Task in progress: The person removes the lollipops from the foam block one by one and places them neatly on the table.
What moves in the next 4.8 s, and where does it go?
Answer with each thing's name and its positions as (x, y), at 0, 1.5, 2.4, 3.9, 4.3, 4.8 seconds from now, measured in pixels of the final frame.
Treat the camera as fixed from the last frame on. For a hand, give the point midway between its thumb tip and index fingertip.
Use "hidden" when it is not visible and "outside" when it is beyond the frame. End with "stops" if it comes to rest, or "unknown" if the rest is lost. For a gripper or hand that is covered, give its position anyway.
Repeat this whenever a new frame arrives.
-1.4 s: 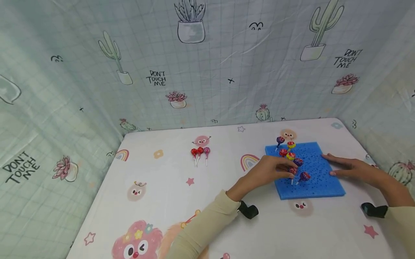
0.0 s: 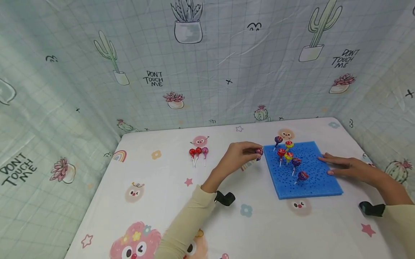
purple lollipop: (259, 153) (231, 148) (207, 145) (212, 150) stops
left hand: (260, 153) (231, 148) (207, 142) (211, 148) stops

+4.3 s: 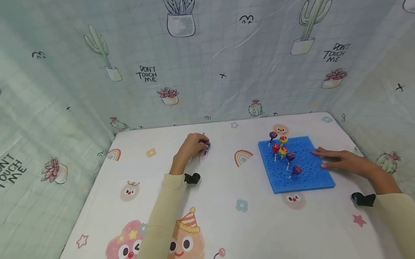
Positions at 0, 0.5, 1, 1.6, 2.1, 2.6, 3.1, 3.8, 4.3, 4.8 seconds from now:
purple lollipop: (272, 136) (272, 136) (272, 136) (272, 136) (272, 136) (274, 136) (274, 136) (272, 132) (266, 128) (256, 126)
left hand: (207, 145) (207, 146) (212, 138) (246, 130) (266, 134) (274, 135) (275, 135) (273, 131) (268, 126) (256, 123)

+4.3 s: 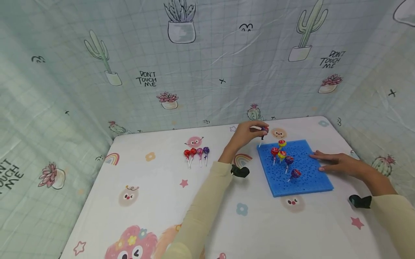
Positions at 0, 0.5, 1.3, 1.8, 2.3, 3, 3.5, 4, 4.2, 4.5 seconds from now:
purple lollipop: (265, 132) (255, 129) (245, 129) (237, 131) (224, 135) (218, 140) (212, 143) (213, 147) (213, 147) (214, 150)
left hand: (266, 130) (255, 127) (244, 127) (236, 129) (224, 134) (218, 139) (212, 141) (213, 146) stops

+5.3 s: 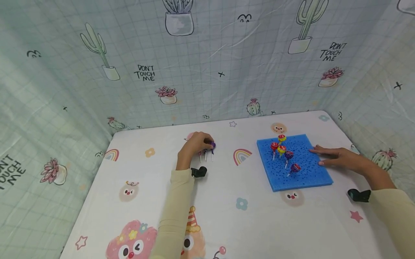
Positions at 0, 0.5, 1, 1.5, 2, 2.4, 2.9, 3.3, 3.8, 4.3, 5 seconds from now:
red lollipop: (274, 147) (274, 147) (274, 147) (274, 147) (275, 147) (274, 144) (271, 139) (264, 140) (258, 139) (252, 138) (229, 140)
left hand: (212, 146) (218, 137) (251, 139) (273, 145) (276, 146) (276, 143) (271, 138) (266, 139) (259, 138) (253, 137) (229, 138)

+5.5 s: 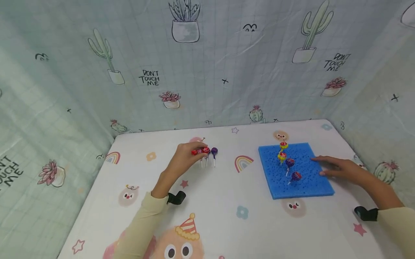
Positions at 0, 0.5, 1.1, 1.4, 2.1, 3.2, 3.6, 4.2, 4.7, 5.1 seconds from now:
red lollipop: (206, 152) (191, 156) (185, 163) (185, 165) stops
yellow lollipop: (282, 157) (282, 157) (282, 157) (282, 157) (282, 157) (282, 157) (282, 157) (282, 154) (281, 152) (278, 145)
left hand: (206, 152) (191, 156) (185, 164) (186, 164) (185, 167) (191, 152) (226, 150) (279, 150) (283, 149) (279, 142)

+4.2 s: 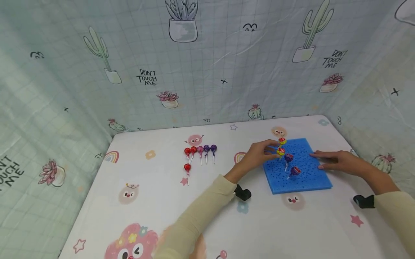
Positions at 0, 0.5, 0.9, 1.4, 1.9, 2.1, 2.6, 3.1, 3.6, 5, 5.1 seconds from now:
yellow lollipop: (281, 153) (280, 150) (277, 144) (267, 145) (254, 143) (249, 142) (226, 138) (207, 139) (199, 143) (191, 159) (191, 159)
left hand: (278, 151) (282, 149) (279, 142) (269, 142) (257, 141) (249, 139) (226, 137) (208, 138) (199, 142) (191, 158) (190, 159)

